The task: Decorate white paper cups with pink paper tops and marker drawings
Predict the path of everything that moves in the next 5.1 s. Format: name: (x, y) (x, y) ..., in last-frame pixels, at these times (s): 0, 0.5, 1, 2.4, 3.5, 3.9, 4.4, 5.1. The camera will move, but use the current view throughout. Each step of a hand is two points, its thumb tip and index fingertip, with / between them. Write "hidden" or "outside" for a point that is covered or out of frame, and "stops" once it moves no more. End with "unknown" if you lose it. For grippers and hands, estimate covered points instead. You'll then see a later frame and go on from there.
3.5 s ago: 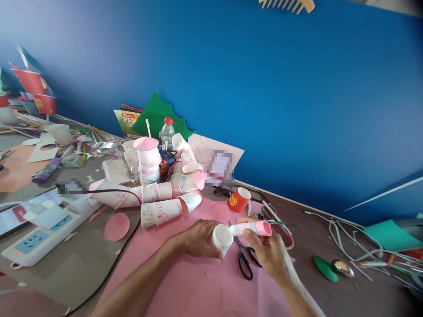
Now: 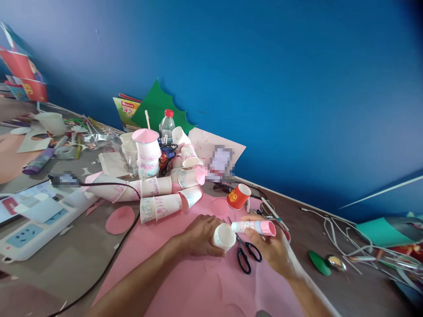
pink and white glue stick: (254, 228) (261, 241) (248, 232) (242, 230) (237, 223) (232, 222) (246, 209) (248, 212)
right hand: (247, 228)/(241, 226) (254, 237)/(251, 236) (237, 232)/(234, 234) (234, 230)/(233, 238) (231, 221)/(229, 220) (223, 223)/(223, 233) (238, 207)/(239, 215) (237, 210)/(241, 226)

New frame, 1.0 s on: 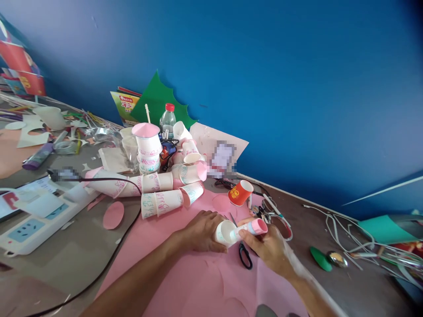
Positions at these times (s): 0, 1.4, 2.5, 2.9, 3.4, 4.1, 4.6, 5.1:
pink and white glue stick: (251, 228) (244, 226) (240, 219) (234, 218) (249, 205) (251, 208) (239, 216) (235, 220)
right hand: (239, 228)/(236, 230) (236, 226)/(235, 234) (234, 217)/(231, 216) (226, 219)/(225, 229) (241, 203)/(241, 212) (239, 206)/(244, 222) (229, 217)/(234, 228) (227, 220)/(233, 236)

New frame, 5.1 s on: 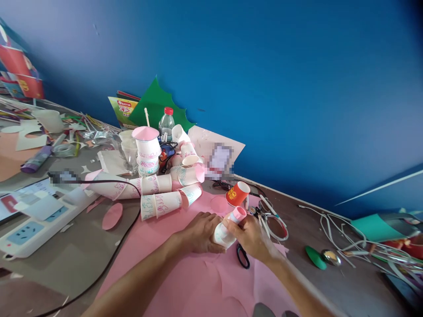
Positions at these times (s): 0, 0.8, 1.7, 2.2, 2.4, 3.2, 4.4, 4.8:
pink and white glue stick: (233, 219) (263, 216) (257, 183) stops
pink paper circle: (219, 204) (219, 204) (219, 204) (219, 204) (219, 204) (238, 198) (227, 231) (228, 233)
right hand: (225, 219)/(231, 235) (276, 222)/(259, 208) (254, 180)/(257, 179) (254, 181)/(259, 177) (261, 195)/(259, 193) (245, 198)/(243, 199) (236, 225)/(233, 222) (236, 228)/(233, 224)

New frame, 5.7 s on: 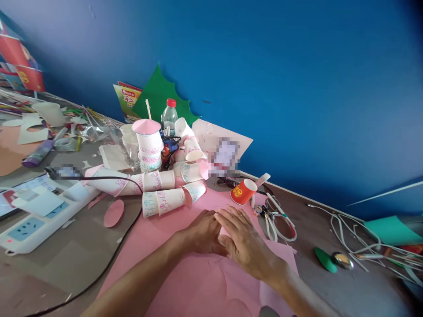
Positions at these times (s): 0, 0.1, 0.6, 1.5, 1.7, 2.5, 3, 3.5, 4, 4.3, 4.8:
white paper cup with pink print: (224, 239) (223, 239) (228, 232) (243, 220) (235, 225) (236, 225) (235, 226) (236, 224) (237, 223) (236, 225) (241, 223)
pink paper circle: (227, 232) (227, 231) (229, 223) (237, 202) (229, 206) (231, 207) (230, 207) (230, 205) (230, 205) (228, 207) (238, 205)
right hand: (221, 234)/(214, 215) (221, 234)/(213, 216) (257, 221)/(249, 205) (240, 229)/(242, 243) (234, 233)/(236, 250) (234, 233)/(235, 249) (234, 234)/(234, 249) (234, 233)/(235, 245) (233, 233)/(236, 244) (231, 234)/(232, 246) (235, 229)/(235, 232)

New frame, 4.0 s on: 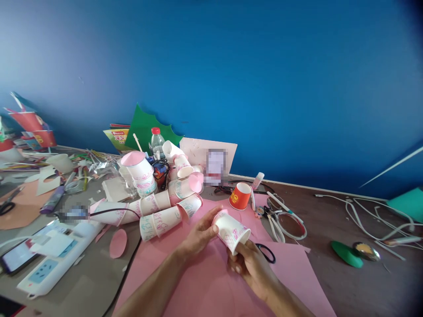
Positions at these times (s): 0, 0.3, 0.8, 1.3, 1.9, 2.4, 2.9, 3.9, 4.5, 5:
white paper cup with pink print: (231, 232) (232, 233) (236, 230) (235, 234) (230, 226) (205, 171) (173, 178) (167, 181) (163, 186) (164, 221)
pink paper circle: (220, 215) (220, 216) (227, 213) (230, 214) (227, 208) (201, 153) (168, 167) (166, 173) (161, 178) (160, 202)
left hand: (218, 227)/(223, 207) (220, 225)/(226, 209) (220, 226)/(230, 215) (223, 232)/(237, 223) (227, 228)/(238, 225) (202, 176)/(210, 173) (176, 183)/(172, 174) (170, 188)/(157, 173) (167, 191)/(157, 181) (186, 273)/(194, 244)
right hand: (230, 243)/(235, 253) (230, 244)/(233, 256) (233, 238)/(234, 241) (239, 240)/(233, 228) (238, 238)/(240, 219) (237, 243)/(228, 233) (213, 282)/(209, 278) stops

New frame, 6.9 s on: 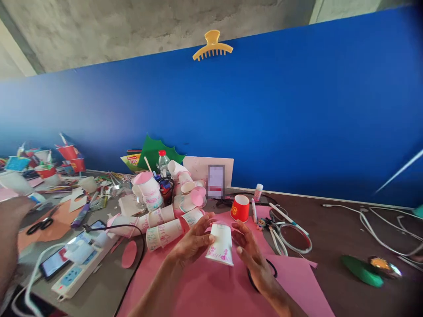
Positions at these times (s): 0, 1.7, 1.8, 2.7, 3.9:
white paper cup with pink print: (220, 244) (229, 257) (229, 257) stops
pink paper circle: (221, 224) (239, 239) (239, 238) (236, 236) (235, 235)
left hand: (214, 239)/(215, 215) (228, 245)/(238, 244) (228, 243)/(236, 242) (229, 240)/(238, 241) (227, 240)/(239, 237)
right hand: (239, 245)/(235, 224) (255, 231)/(233, 228) unknown

